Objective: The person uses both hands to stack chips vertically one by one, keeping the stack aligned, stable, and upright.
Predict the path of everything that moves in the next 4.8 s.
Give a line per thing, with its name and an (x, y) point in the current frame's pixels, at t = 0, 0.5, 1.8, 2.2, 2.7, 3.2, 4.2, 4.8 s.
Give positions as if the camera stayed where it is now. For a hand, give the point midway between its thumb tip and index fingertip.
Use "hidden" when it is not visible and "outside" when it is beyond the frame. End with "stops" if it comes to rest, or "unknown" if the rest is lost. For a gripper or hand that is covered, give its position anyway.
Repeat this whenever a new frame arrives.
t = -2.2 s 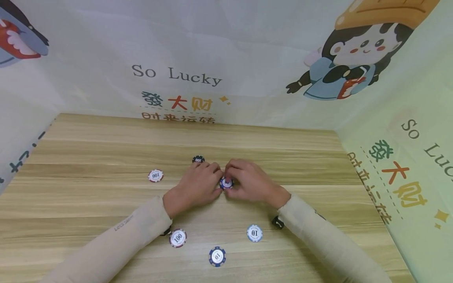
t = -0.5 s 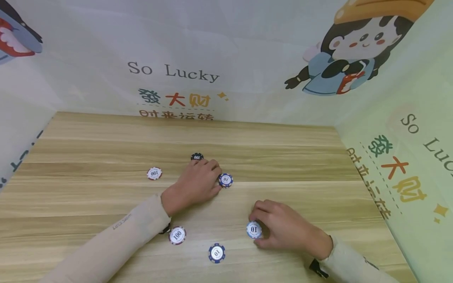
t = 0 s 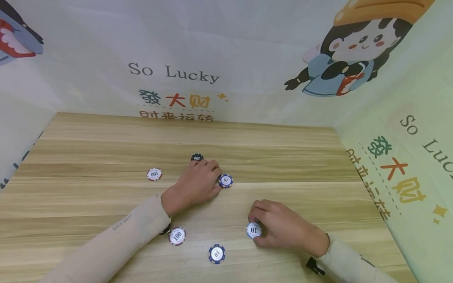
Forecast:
light blue 10 poker chip: (254, 230) (252, 227) (238, 209) (234, 201) (232, 191) (229, 184) (226, 180) (226, 180)
right hand: (245, 225) (244, 223) (231, 205) (228, 198) (225, 188) (223, 182) stops

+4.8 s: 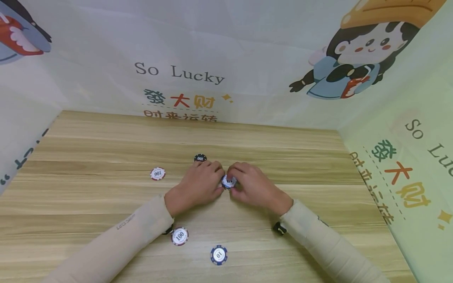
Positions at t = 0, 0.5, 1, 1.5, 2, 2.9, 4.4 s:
black 100 poker chip: hidden hidden hidden (187, 193) (187, 193) (189, 192) (206, 187)
left hand: (219, 177) (214, 176) (200, 172) (189, 174) (184, 188) (184, 191) (201, 184)

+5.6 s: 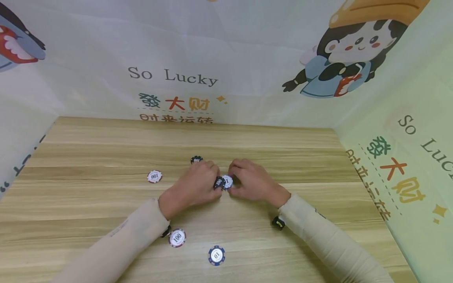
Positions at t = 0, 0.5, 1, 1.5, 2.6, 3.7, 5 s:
left hand: (213, 180) (217, 178) (221, 177) (221, 177) (218, 227) (214, 244) (210, 241)

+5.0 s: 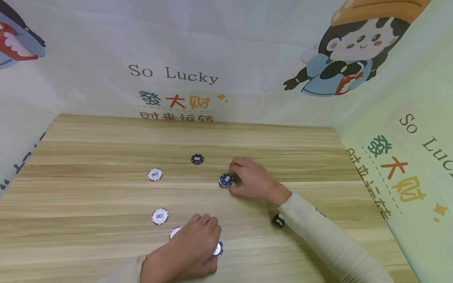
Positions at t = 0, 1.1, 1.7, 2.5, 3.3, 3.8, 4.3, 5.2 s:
dark blue 10 poker chip: (216, 248) (219, 218) (217, 198) (223, 182) (226, 179) stops
left hand: (211, 239) (213, 211) (212, 193) (216, 180) (220, 176) (220, 177) (212, 182) (197, 215)

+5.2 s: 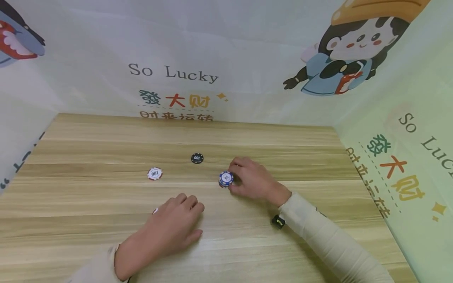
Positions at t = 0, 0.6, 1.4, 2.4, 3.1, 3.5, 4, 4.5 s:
white and red 100 poker chip: (180, 235) (181, 235) (179, 232) (182, 226) (191, 217) (195, 213) (199, 207) (202, 204)
left hand: (197, 214) (179, 228) (174, 226) (177, 221) (186, 212) (190, 208) (192, 203) (195, 200)

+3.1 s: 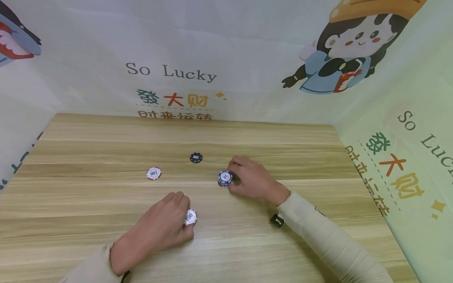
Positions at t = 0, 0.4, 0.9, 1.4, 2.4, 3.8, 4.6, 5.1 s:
white and red 100 poker chip: (190, 217) (194, 213) (198, 207) (201, 204) (210, 192) (224, 178) stops
left hand: (185, 212) (189, 208) (191, 203) (194, 200) (204, 188) (216, 175) (220, 172) (212, 176)

